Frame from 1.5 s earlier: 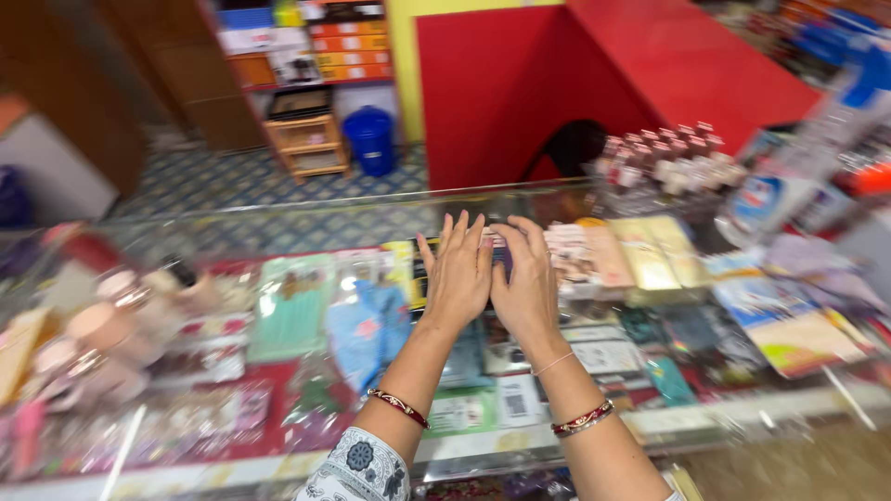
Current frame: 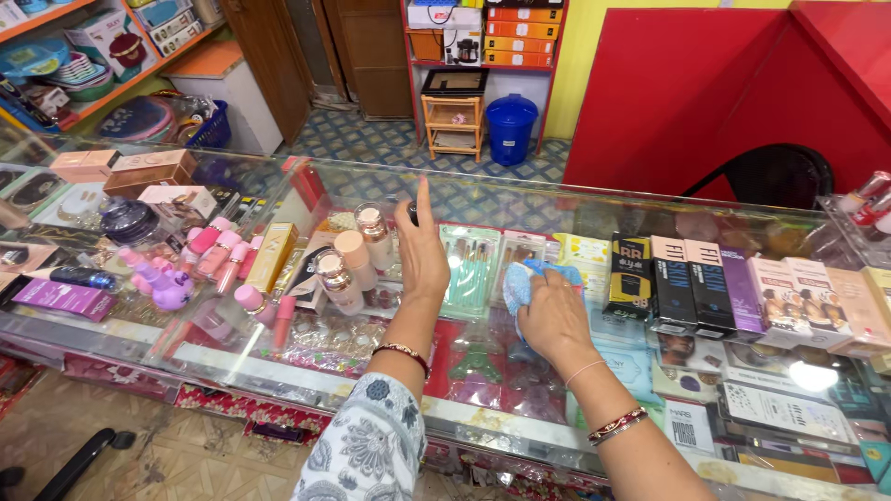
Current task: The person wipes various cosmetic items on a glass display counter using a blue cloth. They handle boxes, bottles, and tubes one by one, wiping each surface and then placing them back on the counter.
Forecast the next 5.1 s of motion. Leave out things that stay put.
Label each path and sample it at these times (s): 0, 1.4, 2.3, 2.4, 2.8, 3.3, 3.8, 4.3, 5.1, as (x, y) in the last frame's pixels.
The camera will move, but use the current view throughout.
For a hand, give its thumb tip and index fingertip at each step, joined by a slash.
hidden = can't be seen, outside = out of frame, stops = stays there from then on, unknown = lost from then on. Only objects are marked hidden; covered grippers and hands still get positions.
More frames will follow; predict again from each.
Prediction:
blue cloth: (526, 285) (501, 257) (509, 254) (508, 254) (516, 253) (519, 256) (520, 265) (521, 267) (529, 269)
foundation bottle with black cap: (414, 216) hidden hidden hidden hidden hidden (518, 256) (520, 259) (526, 259)
left hand: (430, 238)/(420, 177) (536, 306)/(533, 281) (530, 303)/(531, 283) (531, 299)/(530, 276) (532, 310)/(528, 286) (518, 289)/(515, 260) (519, 285)/(508, 271) (507, 285)/(505, 269) (522, 299)/(517, 261)
right hand: (527, 304)/(537, 277) (512, 253)/(529, 234) (513, 246)/(530, 237) (508, 252)/(531, 234) (509, 261)/(536, 234) (512, 268)/(542, 236) (509, 272)/(527, 245) (508, 272)/(538, 246) (516, 276)/(532, 250)

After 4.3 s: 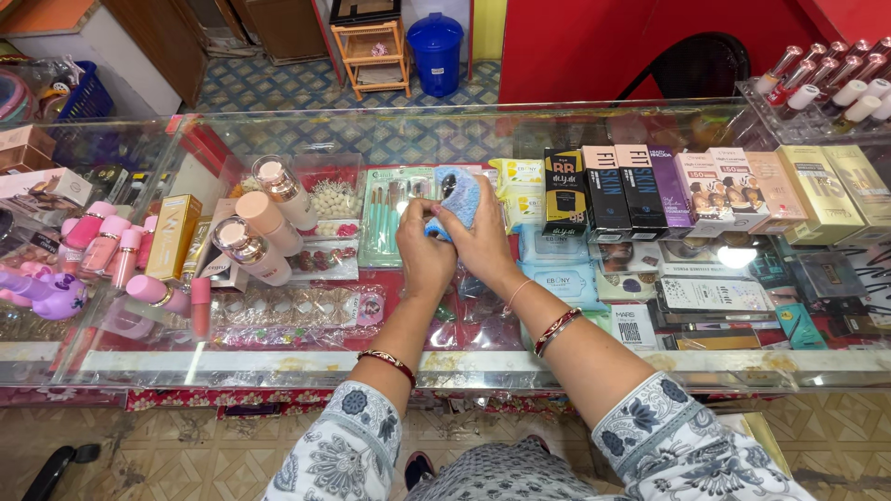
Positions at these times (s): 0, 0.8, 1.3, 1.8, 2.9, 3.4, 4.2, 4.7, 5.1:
blue cloth: (457, 199) (467, 200) (473, 202) (459, 193) (439, 225) (452, 229) (436, 190) (435, 206) (437, 232)
foundation bottle with black cap: (445, 191) (452, 190) (448, 193) (429, 188) (402, 202) (403, 203) hidden hidden (415, 203)
left hand: (442, 221)/(436, 204) (459, 233)/(448, 193) (456, 220)/(444, 192) (448, 214)/(428, 181) (405, 195)/(403, 183) (394, 192)/(410, 191) (415, 197)/(445, 207) (408, 204)/(436, 210) (393, 191)/(423, 194)
right hand: (439, 207)/(465, 174) (447, 210)/(460, 179) (456, 206)/(463, 187) (457, 203)/(465, 181) (437, 239)/(448, 205) (446, 223)/(450, 213) (426, 187)/(433, 174) (435, 216)/(446, 182) (439, 247)/(444, 211)

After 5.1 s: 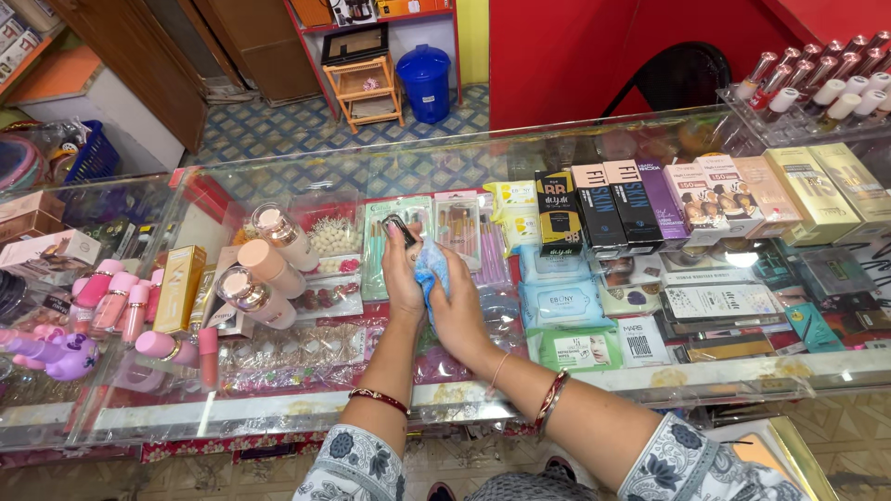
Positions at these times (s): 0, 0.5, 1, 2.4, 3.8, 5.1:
blue cloth: (432, 267) (449, 283) (507, 277) (378, 239) (403, 182) (394, 189)
foundation bottle with black cap: (408, 241) (418, 231) (492, 182) (513, 190) stops
frosted bottle with rose-gold cap: (284, 238) (284, 238) (284, 238) (239, 232) hidden hidden
left hand: (386, 230)/(416, 230) (418, 223)/(427, 230) (500, 179)/(497, 180) (300, 232)/(273, 190) (448, 199)/(443, 180) (452, 216)/(436, 197)
right hand: (434, 282)/(436, 246) (452, 278)/(438, 272) (510, 263)/(532, 221) (372, 232)/(376, 217) (395, 192)/(407, 169) (389, 200)/(406, 187)

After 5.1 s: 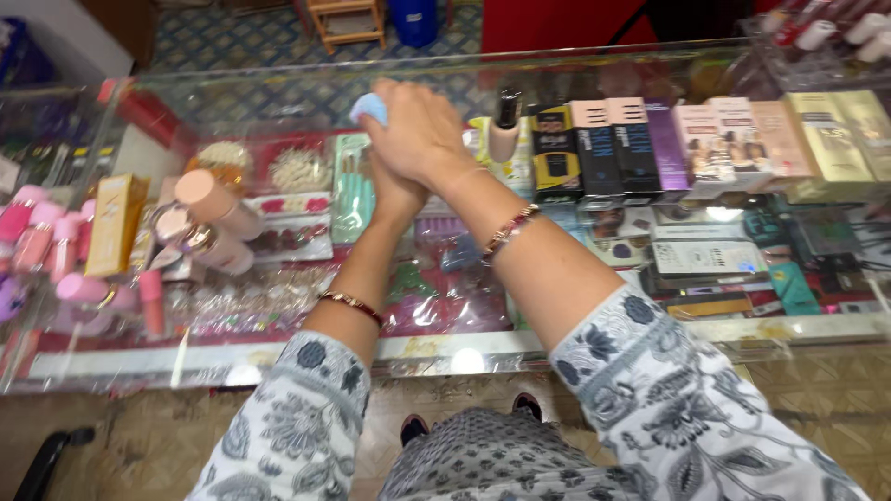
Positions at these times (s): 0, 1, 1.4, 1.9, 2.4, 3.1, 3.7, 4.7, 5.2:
blue cloth: (369, 110) (379, 131) (416, 120) (414, 119) (427, 125) (419, 126) (420, 139) (390, 153) (456, 125)
frosted bottle with rose-gold cap: hidden hidden (386, 119) (391, 120) (398, 122) (388, 119) (385, 138) (375, 119) (402, 139)
left hand: (436, 148)/(419, 125) (374, 157)/(399, 139) (408, 137)/(411, 127) (433, 148)/(427, 120) (445, 146)/(415, 112) (405, 131)/(398, 107) (363, 84)/(380, 98) (340, 89)/(372, 125) (432, 132)/(411, 119)
right hand: (362, 122)/(382, 108) (373, 162)/(380, 118) (394, 150)/(436, 92) (392, 146)/(425, 87) (398, 146)/(426, 114) (430, 163)/(428, 98) (412, 190)/(397, 161) (390, 146)/(406, 142) (495, 97)/(460, 117)

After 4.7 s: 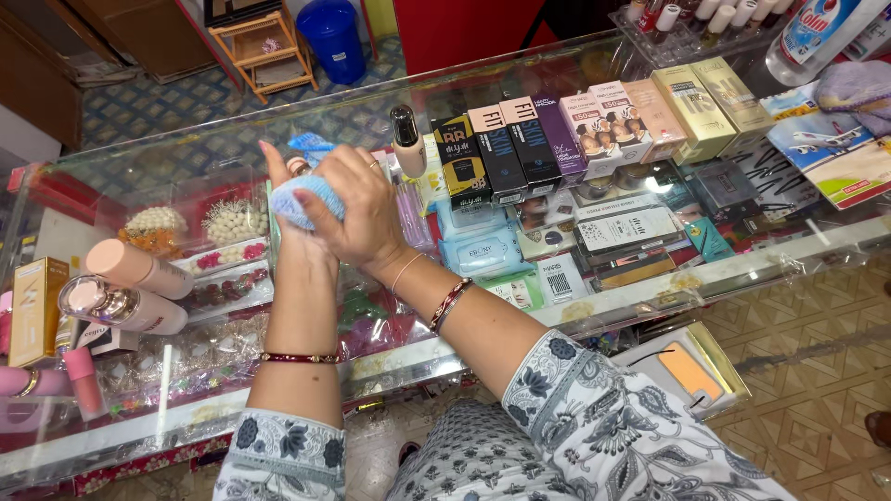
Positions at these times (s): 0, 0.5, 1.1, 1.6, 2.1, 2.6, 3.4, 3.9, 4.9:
blue cloth: (303, 199) (372, 161) (306, 173) (301, 166) (302, 156) (321, 163) (324, 171) (342, 171) (350, 157)
frosted bottle with rose-gold cap: (299, 168) (328, 182) hidden hidden hidden hidden hidden (328, 167) (305, 168)
left hand: (260, 147)/(298, 174) (355, 170)/(332, 162) (332, 168)/(331, 154) (327, 167)/(328, 159) (321, 163)/(327, 148) (326, 158)/(344, 140) (334, 163)/(340, 150) (353, 176)/(338, 156) (301, 162)/(334, 150)
right hand: (300, 193)/(318, 186) (400, 130)/(375, 153) (302, 177)/(302, 152) (294, 168)/(304, 142) (299, 168)/(311, 137) (320, 178)/(325, 138) (321, 179)/(315, 143) (318, 198)/(340, 143) (335, 164)/(362, 135)

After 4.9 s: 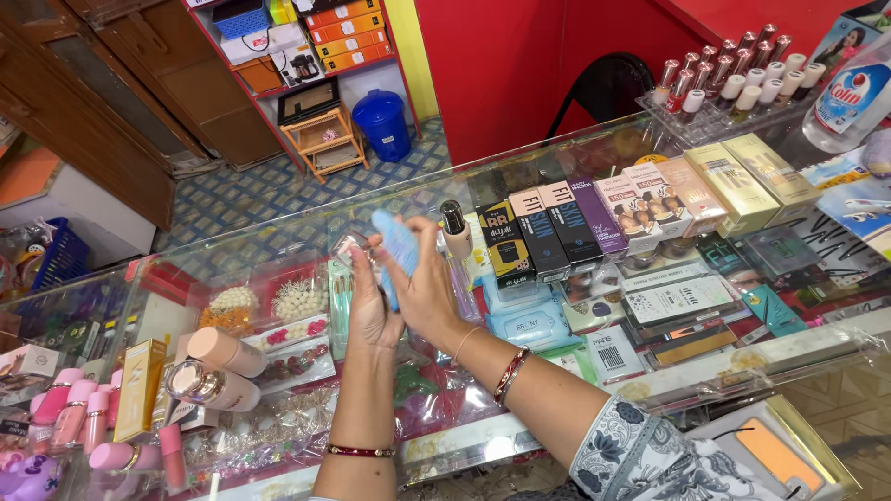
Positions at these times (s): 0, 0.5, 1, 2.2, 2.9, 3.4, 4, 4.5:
blue cloth: (397, 246) (427, 273) (433, 292) (420, 304) (245, 366) (240, 392) (357, 294) (401, 275)
frosted bottle with rose-gold cap: (356, 256) (369, 257) (409, 224) (423, 238) stops
frosted bottle with rose-gold cap: (213, 385) (213, 385) (213, 385) (213, 385) (202, 394) (194, 401) (331, 316) (373, 292)
left hand: (354, 251)/(382, 238) (347, 238)/(358, 227) (428, 215)/(415, 205) (415, 227)/(383, 204) (204, 350)/(185, 326) (214, 382)/(165, 373) (347, 317)/(314, 292) (389, 284)/(352, 250)
right hand: (384, 254)/(407, 226) (421, 267)/(431, 252) (422, 304)/(437, 266) (408, 311)/(416, 274) (258, 388)/(229, 339) (263, 407)/(222, 369) (361, 312)/(350, 271) (380, 286)/(399, 252)

